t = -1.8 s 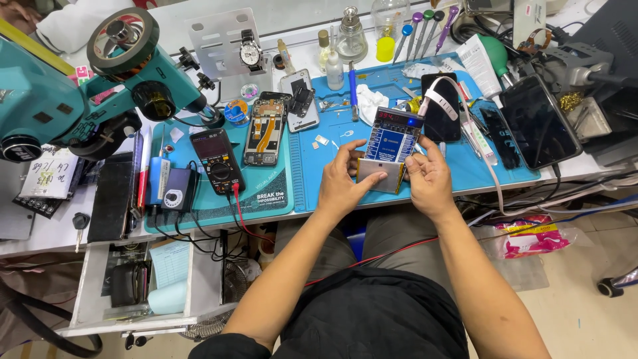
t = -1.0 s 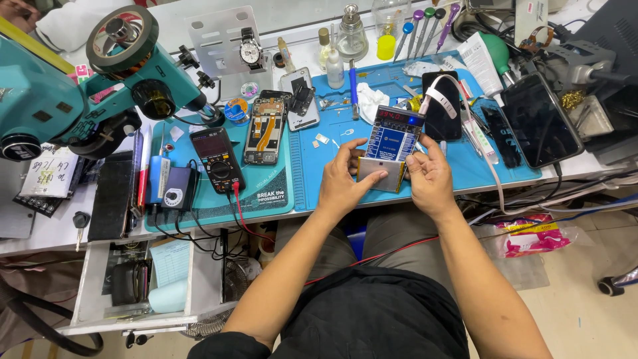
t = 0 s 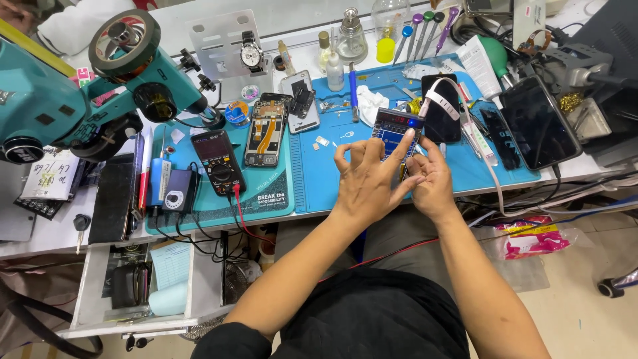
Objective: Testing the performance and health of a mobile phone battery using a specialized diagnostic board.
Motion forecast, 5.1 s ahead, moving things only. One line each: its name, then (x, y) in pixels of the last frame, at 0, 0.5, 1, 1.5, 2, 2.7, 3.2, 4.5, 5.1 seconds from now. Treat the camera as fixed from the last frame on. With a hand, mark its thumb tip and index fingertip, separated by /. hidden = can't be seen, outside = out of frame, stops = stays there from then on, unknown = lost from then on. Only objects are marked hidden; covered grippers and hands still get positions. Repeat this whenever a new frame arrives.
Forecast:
left hand: (420, 177)/(411, 133) (404, 157)/(388, 115) (386, 179)/(354, 126) (369, 175)/(339, 131) (370, 175)/(344, 131) (370, 175)/(345, 133) (370, 176)/(347, 134) (369, 175)/(363, 156) (369, 174)/(362, 156)
right hand: (410, 159)/(415, 134) (408, 159)/(413, 135) (408, 158)/(412, 134) (408, 158)/(413, 133) (408, 158)/(412, 134) (408, 158)/(413, 134) (408, 159)/(413, 135) (475, 148)/(431, 119) (422, 166)/(418, 158)

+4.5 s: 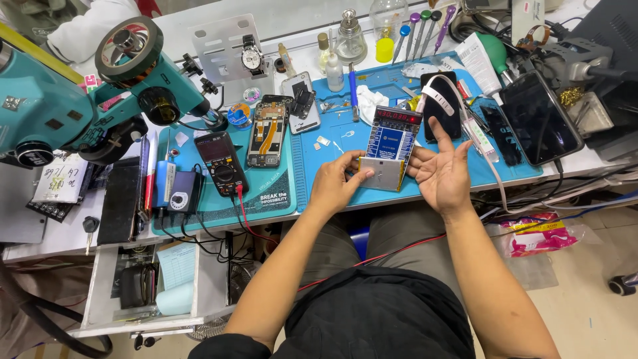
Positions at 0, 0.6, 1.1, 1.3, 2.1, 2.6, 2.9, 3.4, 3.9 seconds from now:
left hand: (370, 174)/(364, 155) (370, 173)/(363, 155) (374, 183)/(368, 172) stops
right hand: (474, 145)/(431, 118) (422, 164)/(419, 156) (406, 173)/(419, 158) (405, 173)/(419, 160) (424, 149)/(412, 135) (412, 156)/(394, 125) (425, 160)/(410, 129) (407, 174)/(410, 134) (444, 154)/(437, 123)

